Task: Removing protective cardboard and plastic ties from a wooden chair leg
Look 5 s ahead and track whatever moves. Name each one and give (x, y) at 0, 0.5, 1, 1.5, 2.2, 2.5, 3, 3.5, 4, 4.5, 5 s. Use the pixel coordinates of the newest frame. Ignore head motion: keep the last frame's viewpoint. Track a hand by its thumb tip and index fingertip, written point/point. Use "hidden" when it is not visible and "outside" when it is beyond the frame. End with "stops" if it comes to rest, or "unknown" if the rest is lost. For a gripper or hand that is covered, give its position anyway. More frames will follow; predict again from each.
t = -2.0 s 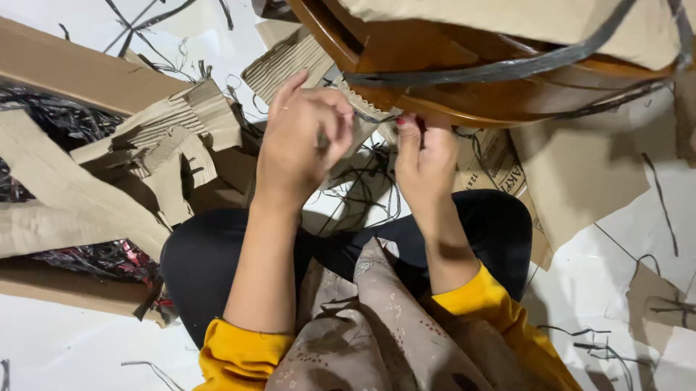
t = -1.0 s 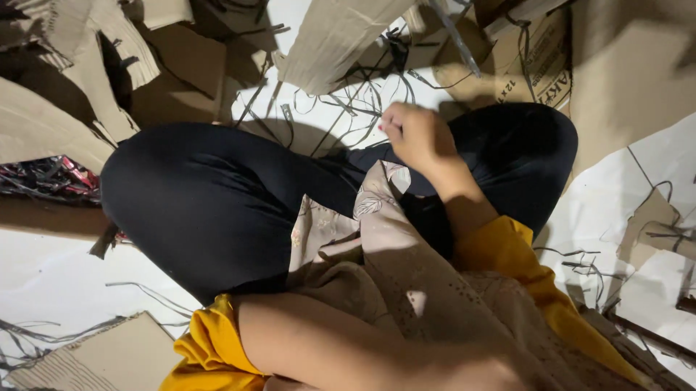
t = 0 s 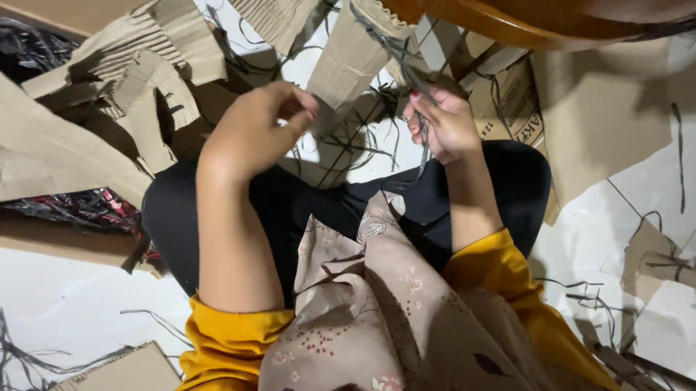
dark grey plastic tie: (422, 147) (389, 70) (292, 60) (369, 107) (380, 115) (377, 111) (377, 100) (368, 96) (372, 94) (366, 100) (357, 97)
left hand: (303, 116)/(314, 114) (319, 46)/(325, 40) (268, 52)/(286, 74) (355, 116)/(352, 124) (371, 107)/(374, 108) (370, 103)/(379, 104) (366, 107)/(373, 114) (359, 111)/(363, 123) (371, 130)/(374, 133) (364, 118)/(361, 120) (366, 113)/(358, 104)
right hand: (412, 97)/(411, 91) (386, 35)/(386, 35) (371, 52)/(383, 21) (385, 124)/(378, 117) (363, 127)/(358, 132) (358, 134)/(356, 138) (382, 104)/(377, 96) (382, 96)/(378, 90) (390, 105)/(370, 86) (394, 100)/(401, 84) (390, 103)/(390, 96)

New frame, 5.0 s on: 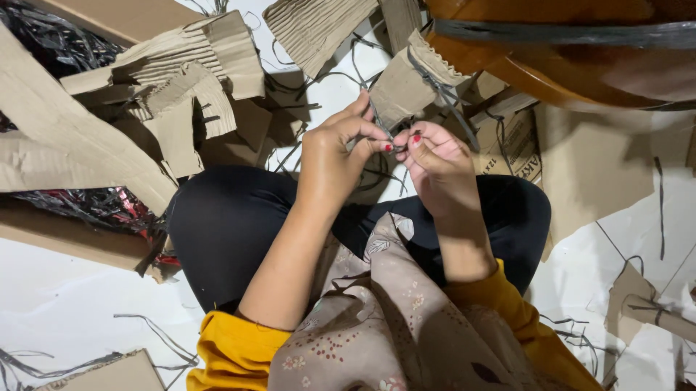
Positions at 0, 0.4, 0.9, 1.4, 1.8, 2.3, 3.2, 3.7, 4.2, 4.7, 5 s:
dark grey plastic tie: (383, 128) (381, 128) (385, 115) (378, 112) (377, 115) (398, 120) (390, 120) (390, 110) (383, 108) stops
left hand: (391, 144)/(385, 135) (382, 124)/(373, 122) (364, 106)/(359, 108) (364, 110)/(341, 102) (388, 118)/(369, 111) (393, 117)/(392, 120) (401, 125)/(397, 133) (394, 121)/(389, 136) (393, 113)/(382, 104) (388, 125)/(374, 105) (388, 126)/(373, 107)
right hand: (412, 136)/(411, 130) (407, 175)/(393, 171) (436, 126)/(412, 134) (415, 117)/(407, 123) (417, 112)/(403, 120) (417, 117)/(405, 124) (398, 126)/(404, 124) (391, 129)/(396, 131) (402, 121)/(394, 127) stops

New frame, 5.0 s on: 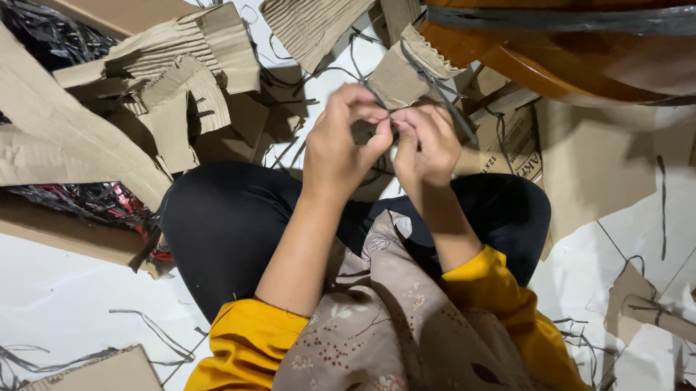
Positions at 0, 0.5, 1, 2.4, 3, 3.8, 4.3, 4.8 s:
dark grey plastic tie: (381, 104) (382, 107) (388, 115) (427, 97) stops
left hand: (386, 121)/(370, 100) (387, 125)/(357, 93) (377, 124)/(338, 115) (394, 131)/(377, 84) (401, 123)/(385, 79) (408, 191)/(398, 161) (470, 163)/(474, 143) (438, 153)/(441, 150)
right hand: (402, 115)/(394, 117) (391, 125)/(394, 123) (400, 114)/(414, 113) (356, 137)/(368, 142) (371, 136)/(381, 139) (449, 181)/(448, 162) (480, 187)/(486, 174) (524, 187)/(523, 182)

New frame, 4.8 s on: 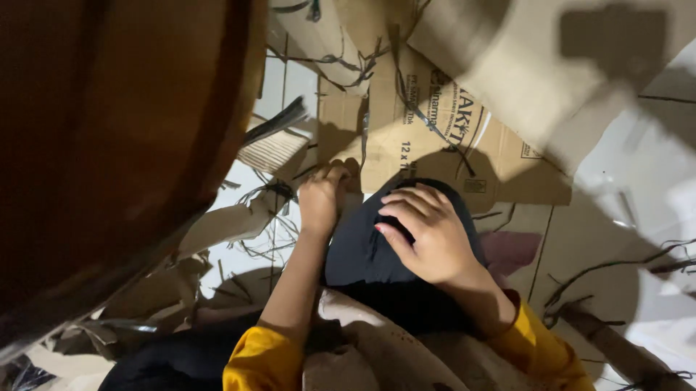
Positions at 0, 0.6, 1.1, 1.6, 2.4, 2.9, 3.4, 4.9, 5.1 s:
long dark grey plastic tie: (422, 114) (406, 109) (354, 174) (221, 185) (238, 208) (252, 228) (256, 224) (246, 230) (241, 233)
thin wavy dark plastic tie: (364, 136) (403, 151) (334, 230) (179, 251) hidden hidden hidden hidden hidden
left hand: (343, 180)/(345, 175) (383, 189)/(384, 188) (314, 256)/(316, 244) (171, 275)/(144, 254) (213, 226)/(216, 220) (245, 238)/(244, 232) (252, 230)/(248, 220) (249, 226)/(253, 218) (252, 232)/(250, 228)
right hand: (381, 225)/(382, 215) (427, 145)/(438, 144) (379, 191)/(375, 189) (248, 180)/(239, 186) (268, 174)/(273, 174) (269, 226)/(267, 216) (270, 240)/(273, 236) (238, 237)/(240, 239) (237, 238)/(235, 242)

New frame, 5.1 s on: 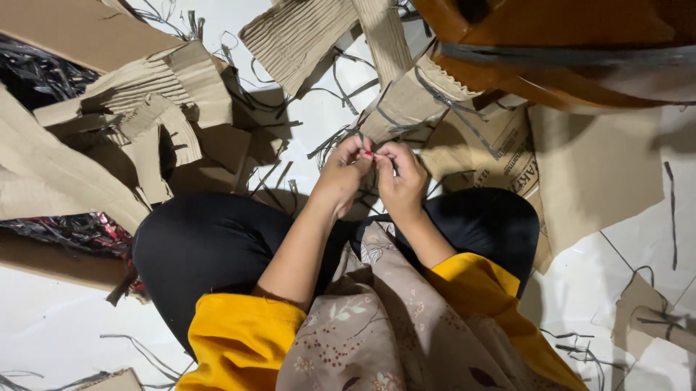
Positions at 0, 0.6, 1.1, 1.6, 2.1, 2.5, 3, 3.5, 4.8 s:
long dark grey plastic tie: (370, 150) (366, 149) (362, 145) (360, 149) (365, 134) (362, 113) (371, 123) (374, 125) (358, 128)
left hand: (371, 156)/(378, 151) (358, 149)/(360, 150) (339, 137)/(357, 142) (331, 124)/(346, 130) (323, 110)/(335, 112) (321, 89)/(331, 89) (347, 103)/(351, 118) (360, 112)/(364, 114) (367, 119)/(360, 114)
right hand: (382, 151)/(380, 152) (376, 152)/(375, 152) (387, 154)/(388, 149) (385, 170)/(372, 162) (400, 141)/(387, 155) (383, 119)/(381, 102) (398, 122)/(388, 118) (387, 137)/(381, 131) (364, 143)/(358, 148)

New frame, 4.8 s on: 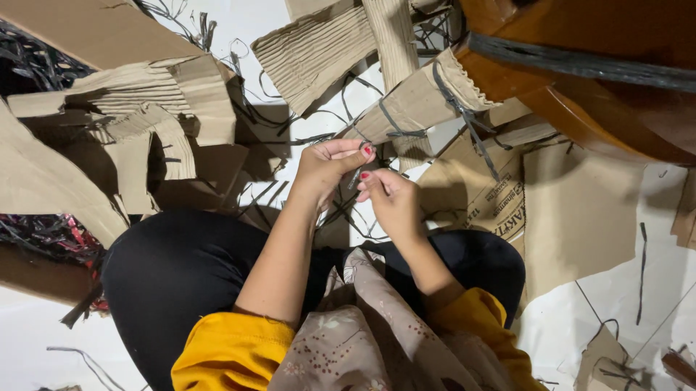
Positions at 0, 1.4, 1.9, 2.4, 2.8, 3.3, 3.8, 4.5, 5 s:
long dark grey plastic tie: (361, 157) (362, 142) (371, 147) (366, 145) (363, 150) (371, 148) (372, 149) (373, 150) (368, 147)
left hand: (371, 151)/(364, 142) (363, 154)/(364, 145) (366, 155)/(363, 144) (362, 153)/(364, 144) (356, 149)/(359, 143) (334, 184)/(319, 170) (367, 251)/(359, 252) (366, 248)/(354, 238) (330, 198)/(327, 193)
right hand: (365, 174)/(358, 178) (367, 149)/(377, 144) (370, 150)/(377, 143) (373, 151)/(368, 146) (374, 157)/(379, 147) (373, 175)/(383, 158) (376, 170)/(378, 164) (409, 160)/(404, 155) (442, 199)/(428, 192)

